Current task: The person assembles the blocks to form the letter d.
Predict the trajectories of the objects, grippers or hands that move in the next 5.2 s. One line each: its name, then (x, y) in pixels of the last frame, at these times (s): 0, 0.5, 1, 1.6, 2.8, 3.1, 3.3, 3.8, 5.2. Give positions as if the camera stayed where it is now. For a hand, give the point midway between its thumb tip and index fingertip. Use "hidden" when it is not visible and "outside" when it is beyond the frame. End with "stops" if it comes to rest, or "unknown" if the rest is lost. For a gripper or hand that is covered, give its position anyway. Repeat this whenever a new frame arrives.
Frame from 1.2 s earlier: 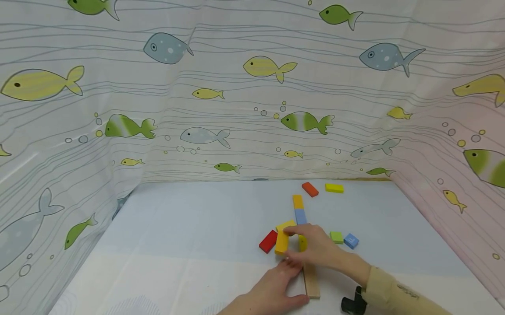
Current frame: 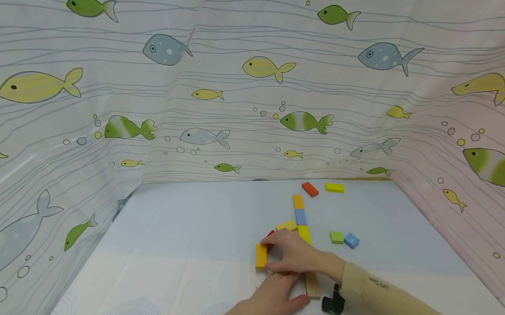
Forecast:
left hand: (305, 285) (306, 285) (306, 288) (305, 282) (275, 262) (258, 261) stops
right hand: (257, 258) (255, 262) (257, 260) (277, 251) (297, 246) (300, 246) (301, 246) (307, 235) (332, 189)

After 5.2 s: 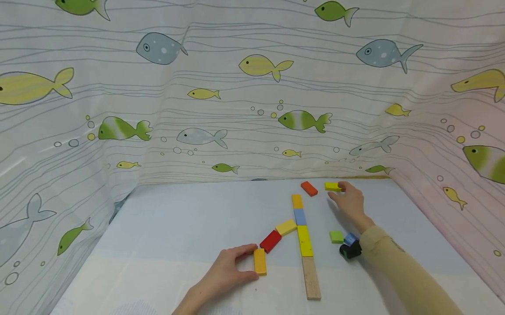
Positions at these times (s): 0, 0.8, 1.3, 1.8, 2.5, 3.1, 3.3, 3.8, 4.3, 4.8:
bright yellow rectangular block: (333, 186) (333, 185) (332, 186) (331, 185) (333, 192) (332, 199) (330, 202) (323, 209) (320, 215) (311, 222)
right hand: (331, 189) (332, 189) (331, 190) (330, 190) (335, 193) (333, 200) (332, 203) (325, 210) (322, 217) (312, 224)

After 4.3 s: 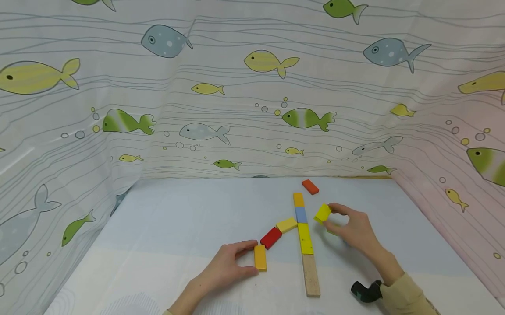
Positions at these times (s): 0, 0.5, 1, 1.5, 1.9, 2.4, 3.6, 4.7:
bright yellow rectangular block: (323, 214) (314, 221) (307, 229) (302, 234) (296, 241) (290, 248) (277, 282) hidden
right hand: (324, 215) (314, 222) (307, 229) (301, 236) (296, 241) (287, 249) (274, 282) unknown

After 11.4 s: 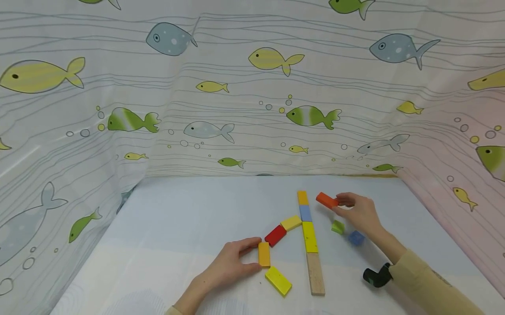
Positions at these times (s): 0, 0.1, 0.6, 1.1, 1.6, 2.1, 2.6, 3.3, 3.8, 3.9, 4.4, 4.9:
red-orange rectangular block: (327, 201) (327, 205) (319, 239) (311, 263) (308, 285) (304, 291) (299, 294) (294, 301) (291, 299) stops
right hand: (332, 203) (332, 208) (325, 243) (316, 267) (311, 287) (308, 294) (301, 298) (296, 307) (293, 304) (293, 304) unknown

